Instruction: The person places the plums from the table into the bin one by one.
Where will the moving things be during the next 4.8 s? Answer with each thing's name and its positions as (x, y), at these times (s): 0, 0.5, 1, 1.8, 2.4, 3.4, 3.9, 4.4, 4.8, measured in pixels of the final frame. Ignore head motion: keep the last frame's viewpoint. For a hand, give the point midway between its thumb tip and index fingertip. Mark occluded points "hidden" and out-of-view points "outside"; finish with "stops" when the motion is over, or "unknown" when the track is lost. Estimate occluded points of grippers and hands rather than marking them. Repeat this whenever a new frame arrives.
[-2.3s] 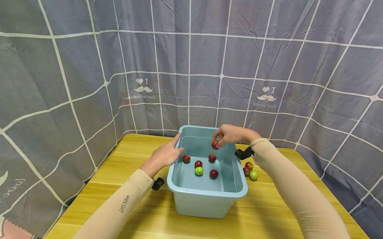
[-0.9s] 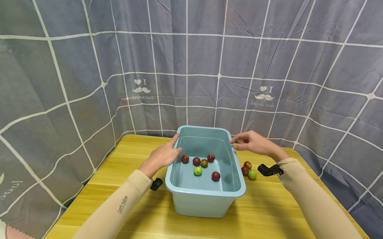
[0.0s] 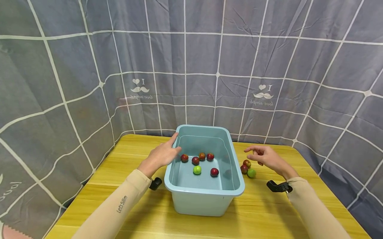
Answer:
green plum: (251, 173) (251, 173) (251, 173) (251, 172) (251, 172) (252, 173) (253, 173) (254, 170) (256, 165)
right hand: (245, 155) (247, 161) (250, 167) (250, 170) (249, 172) (250, 172) (251, 172) (252, 170) (254, 165)

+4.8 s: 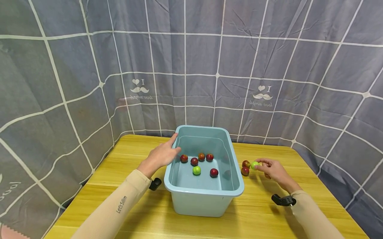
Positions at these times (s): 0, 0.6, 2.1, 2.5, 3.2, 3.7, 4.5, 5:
green plum: (255, 165) (251, 154) (227, 139) (219, 141) (212, 145) (209, 147) (206, 169) (206, 169)
right hand: (253, 165) (249, 154) (224, 140) (216, 142) (208, 147) (205, 148) (212, 142) (224, 138)

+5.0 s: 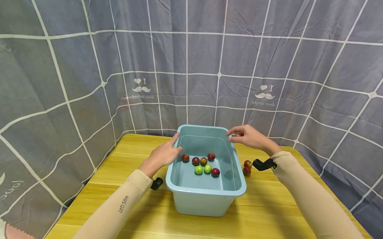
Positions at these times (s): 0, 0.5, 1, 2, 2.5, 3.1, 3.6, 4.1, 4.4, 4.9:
right hand: (225, 138) (237, 140) (243, 146) (246, 156) (248, 160) (247, 161) stops

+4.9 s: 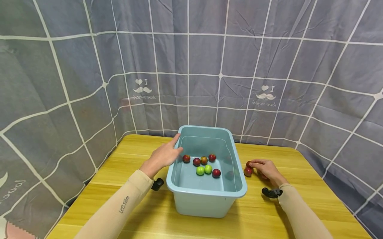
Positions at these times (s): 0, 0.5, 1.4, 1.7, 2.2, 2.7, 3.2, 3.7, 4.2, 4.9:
red-yellow plum: (250, 165) (251, 160) (247, 147) (241, 143) (227, 139) (213, 144) (201, 149) (193, 153) (201, 178) (201, 178)
right hand: (248, 164) (250, 160) (246, 145) (240, 142) (225, 139) (209, 145) (197, 151) (190, 154) (192, 152) (210, 150)

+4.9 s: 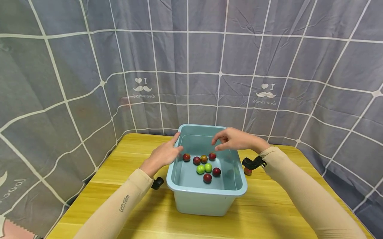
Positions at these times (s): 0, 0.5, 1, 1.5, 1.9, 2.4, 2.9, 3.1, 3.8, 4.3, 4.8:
right hand: (212, 148) (226, 147) (239, 145) (247, 149) (249, 155) (248, 164) (246, 168) stops

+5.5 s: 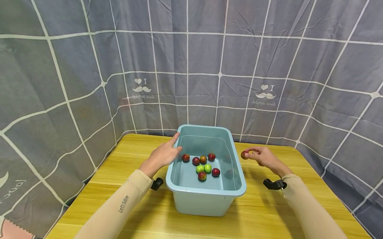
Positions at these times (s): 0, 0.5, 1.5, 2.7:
red plum: (245, 155) (242, 143) (224, 136) (215, 148)
right hand: (243, 154) (240, 143) (219, 137) (210, 146)

